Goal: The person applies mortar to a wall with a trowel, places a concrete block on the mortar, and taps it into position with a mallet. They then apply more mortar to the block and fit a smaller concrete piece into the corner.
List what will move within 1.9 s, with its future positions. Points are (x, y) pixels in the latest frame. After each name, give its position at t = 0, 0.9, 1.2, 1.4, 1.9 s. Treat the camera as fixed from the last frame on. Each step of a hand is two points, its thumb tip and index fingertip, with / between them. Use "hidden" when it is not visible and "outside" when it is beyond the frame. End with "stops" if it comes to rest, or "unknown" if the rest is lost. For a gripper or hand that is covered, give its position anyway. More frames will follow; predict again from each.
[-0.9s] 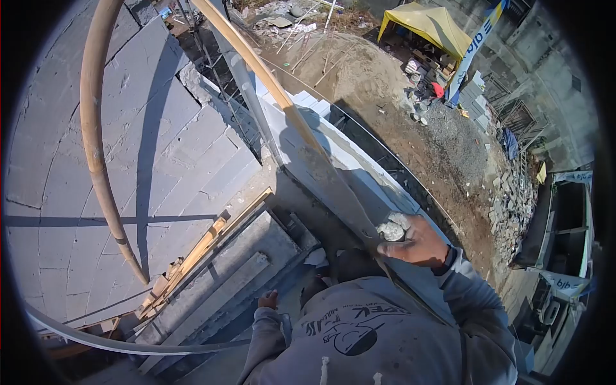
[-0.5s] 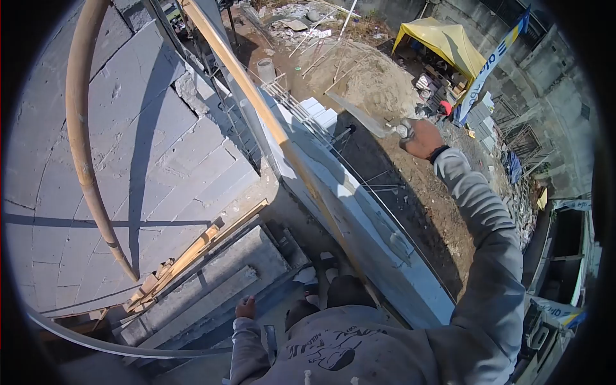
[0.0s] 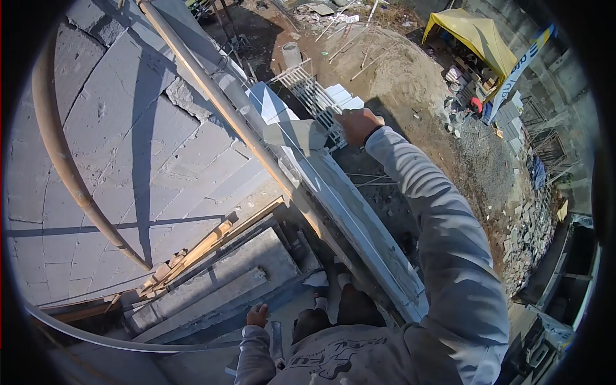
metal mortar trowel: (300, 135) (326, 136) (340, 172) (379, 230) (418, 288)
left hand: (265, 305)/(264, 306) (273, 293)/(272, 291) (275, 306)/(273, 305) (271, 309)/(268, 307) (280, 306)/(275, 303)
right hand: (349, 129)/(342, 121) (374, 149)/(374, 140) (391, 187)/(390, 176) (427, 252)/(426, 233) (457, 311)/(457, 294)

